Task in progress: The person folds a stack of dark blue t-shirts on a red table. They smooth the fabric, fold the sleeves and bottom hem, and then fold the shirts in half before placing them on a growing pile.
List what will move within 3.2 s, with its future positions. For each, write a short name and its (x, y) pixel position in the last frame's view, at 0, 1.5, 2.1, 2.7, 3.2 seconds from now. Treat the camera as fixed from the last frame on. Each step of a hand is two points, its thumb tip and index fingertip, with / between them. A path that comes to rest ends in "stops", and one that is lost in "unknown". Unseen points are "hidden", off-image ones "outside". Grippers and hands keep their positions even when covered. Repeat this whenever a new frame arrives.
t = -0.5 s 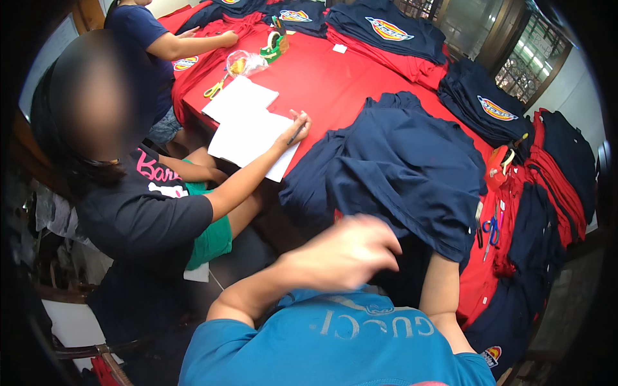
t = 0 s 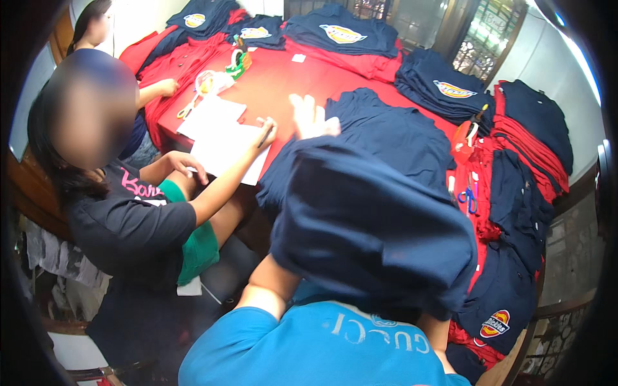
dark blue t-shirt: (372, 227) (335, 312) (382, 168) (381, 173) (386, 170)
left hand: (365, 167)/(353, 138) (292, 289)/(301, 279) (352, 88)/(358, 82) (343, 90)/(351, 100) (335, 153)/(333, 148)
right hand: (421, 297)/(421, 296) (411, 323)/(385, 316) (469, 135)/(457, 131) (461, 137)/(448, 136) (431, 210)/(438, 211)

